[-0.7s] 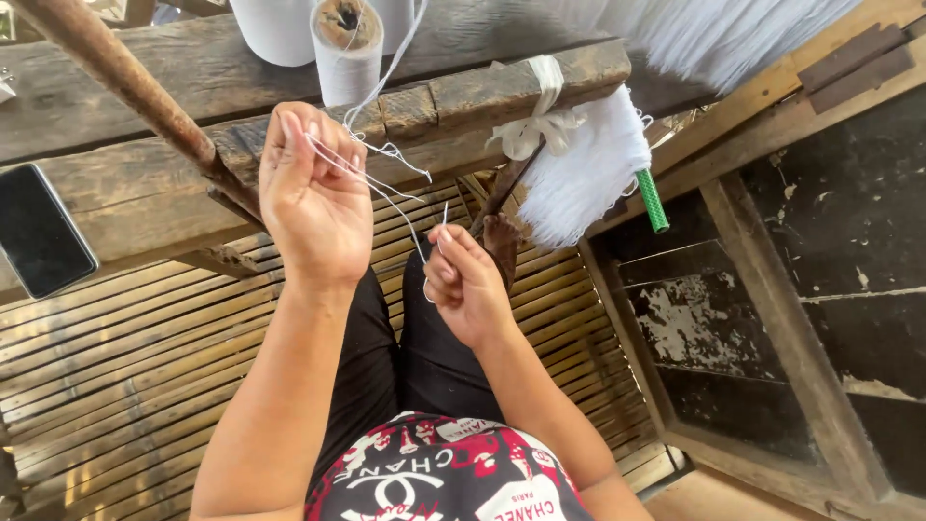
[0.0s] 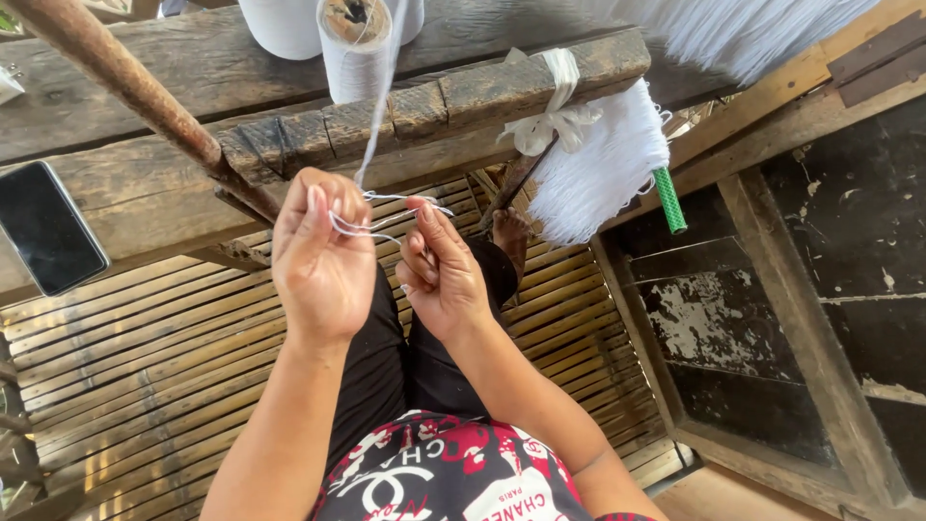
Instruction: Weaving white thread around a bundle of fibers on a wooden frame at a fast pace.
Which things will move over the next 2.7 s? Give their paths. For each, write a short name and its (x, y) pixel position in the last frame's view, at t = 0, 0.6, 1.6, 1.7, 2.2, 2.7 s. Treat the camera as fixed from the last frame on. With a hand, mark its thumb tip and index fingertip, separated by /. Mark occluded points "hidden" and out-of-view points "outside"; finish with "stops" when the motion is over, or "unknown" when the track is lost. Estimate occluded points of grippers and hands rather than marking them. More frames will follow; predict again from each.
white thread: (373, 227) (372, 230) (396, 146) (400, 161) (479, 171) (422, 190)
left hand: (315, 192)/(328, 206) (232, 218)/(240, 242) (377, 137)/(378, 156) (390, 158)/(393, 173) (330, 153)/(331, 171) (402, 194)/(405, 201)
right hand: (427, 212)/(410, 197) (638, 207)/(649, 195) (401, 184)/(386, 181) (408, 166)/(395, 153) (812, 121)/(807, 144) (419, 199)/(412, 194)

